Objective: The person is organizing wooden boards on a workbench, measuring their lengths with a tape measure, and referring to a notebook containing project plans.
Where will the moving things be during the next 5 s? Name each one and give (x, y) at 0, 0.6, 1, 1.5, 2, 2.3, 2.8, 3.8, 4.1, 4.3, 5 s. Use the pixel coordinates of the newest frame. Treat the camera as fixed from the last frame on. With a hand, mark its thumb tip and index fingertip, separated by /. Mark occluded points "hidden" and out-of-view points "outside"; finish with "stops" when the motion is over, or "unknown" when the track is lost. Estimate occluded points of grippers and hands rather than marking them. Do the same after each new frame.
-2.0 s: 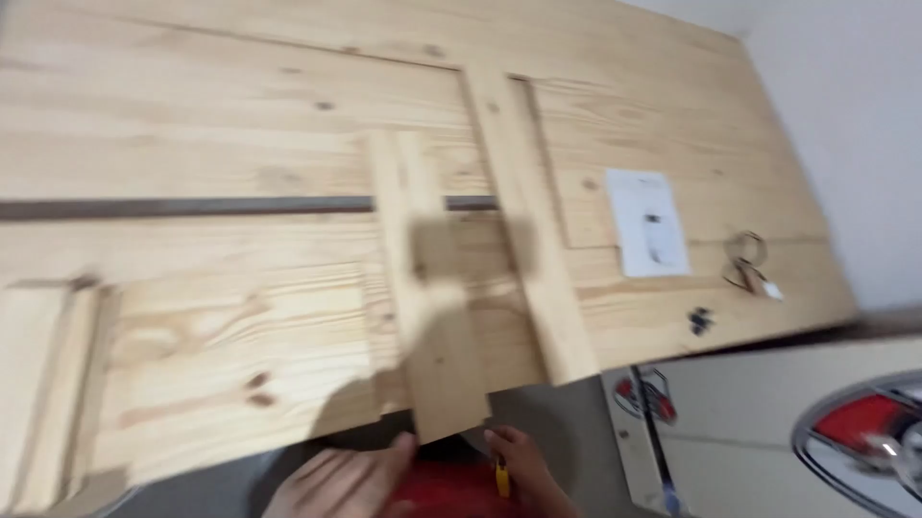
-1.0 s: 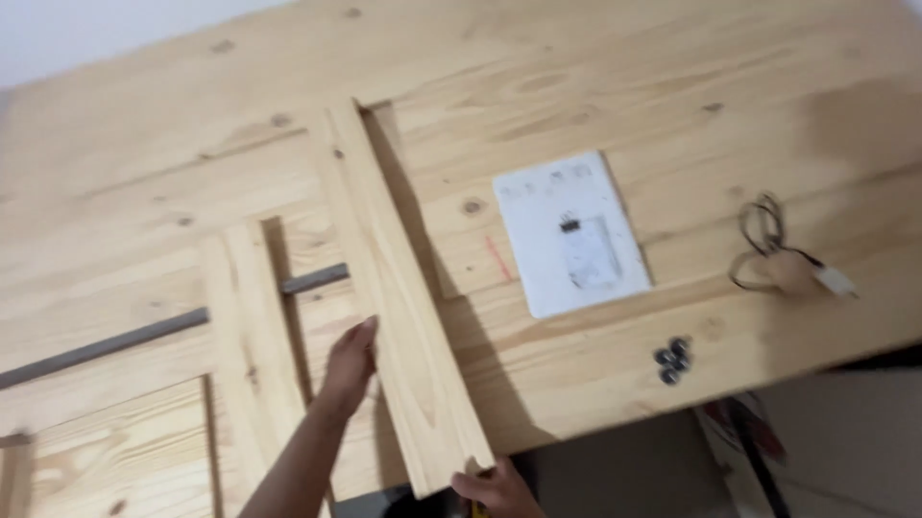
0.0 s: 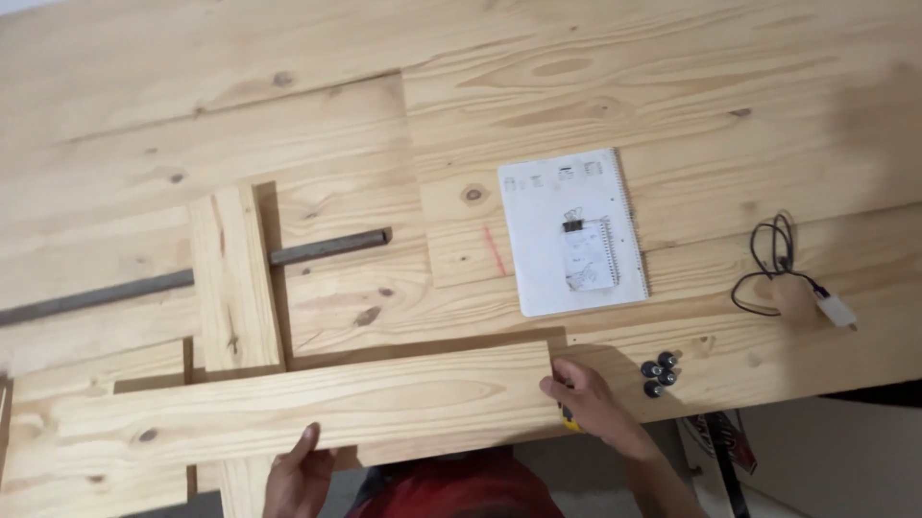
long pine board: (305, 409) (340, 398) (343, 390) (337, 384) (344, 386) (350, 382) stops
left hand: (315, 429)/(318, 430) (339, 425)/(336, 430) (336, 422)/(323, 428) (339, 408)/(331, 426) (344, 407)/(359, 427) (342, 407)/(370, 434) stops
right hand: (542, 379)/(550, 391) (548, 364)/(565, 378) (547, 359)/(557, 372) (547, 354)/(562, 369) (548, 357)/(568, 372) (550, 358)/(554, 370) (545, 362)/(547, 353) (554, 352)/(551, 358) (552, 356)/(553, 366) stops

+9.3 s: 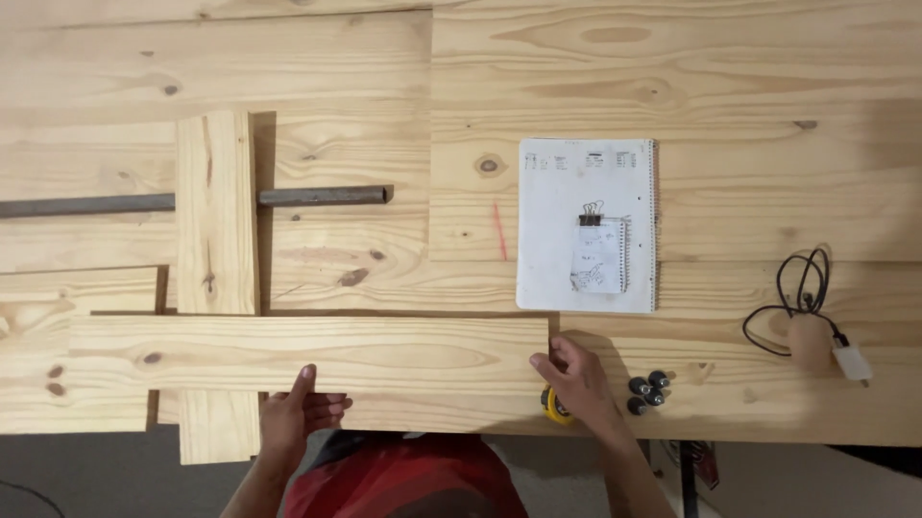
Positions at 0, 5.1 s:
long pine board: (307, 354) (174, 402)

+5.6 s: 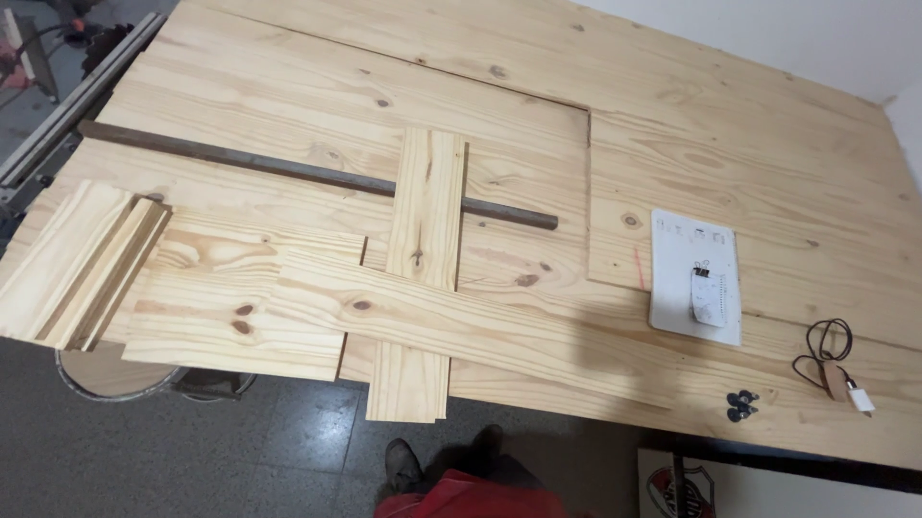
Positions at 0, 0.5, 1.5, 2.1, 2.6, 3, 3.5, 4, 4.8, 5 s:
long pine board: (473, 332) (473, 332) (515, 324) (513, 331) (625, 263) (616, 264) (608, 264) stops
yellow tape measure: hidden hidden (781, 389) (748, 379) (746, 376) (749, 376) stops

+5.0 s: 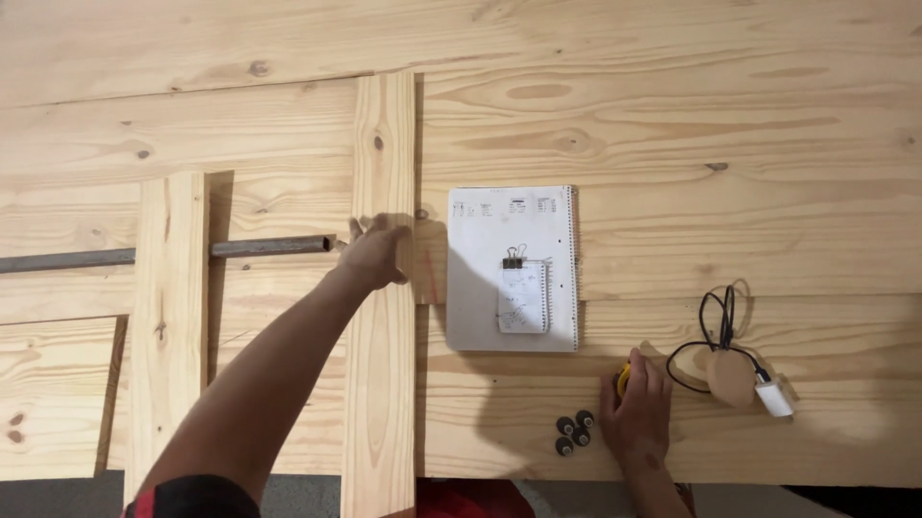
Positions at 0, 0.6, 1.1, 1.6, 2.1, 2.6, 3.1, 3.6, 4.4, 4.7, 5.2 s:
yellow tape measure: (624, 378) (623, 382) (624, 381) (623, 380) (625, 384) (624, 383) (650, 289) (666, 230) (664, 232) stops
left hand: (403, 281)/(411, 233) (403, 274)/(401, 240) (407, 275)/(399, 247) (404, 272)/(398, 251) (405, 272)/(398, 251) (404, 274)/(388, 263) (404, 276)/(398, 237) (408, 271)/(401, 243) (521, 346)/(521, 317) (513, 340)/(515, 320) (502, 252)/(501, 252)
right hand: (605, 378)/(634, 351) (606, 383)/(631, 354) (610, 380)/(634, 353) (607, 379)/(631, 351) (608, 380)/(631, 354) (607, 380)/(630, 353) (622, 292)/(660, 265) (643, 226)/(682, 207) (644, 228)/(676, 210) (641, 226)/(671, 209) (639, 230)/(668, 211)

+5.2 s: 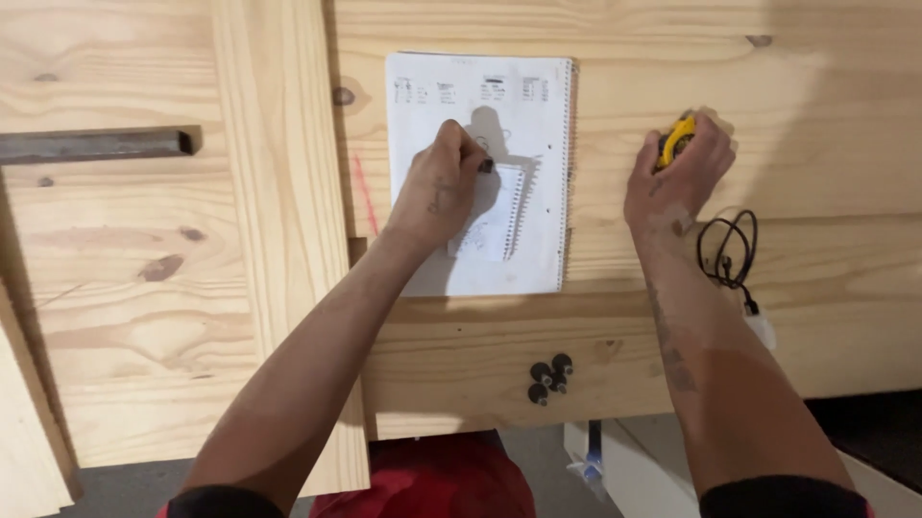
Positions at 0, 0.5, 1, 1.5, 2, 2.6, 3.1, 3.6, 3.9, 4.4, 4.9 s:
black binder clip: (483, 164) (474, 144) (435, 129) stops
small spiral notepad: (487, 213) (480, 201) (480, 201) (444, 206) (466, 205) (473, 214) stops
left hand: (472, 164)/(470, 162) (488, 139)/(490, 133) (455, 133)/(440, 113) (432, 259)/(440, 253) (518, 290)/(525, 279) (484, 272)/(490, 242) (477, 257)/(483, 244) (495, 274)/(482, 232) (488, 267)/(484, 238) (487, 269)/(493, 239) (485, 270)/(495, 242)

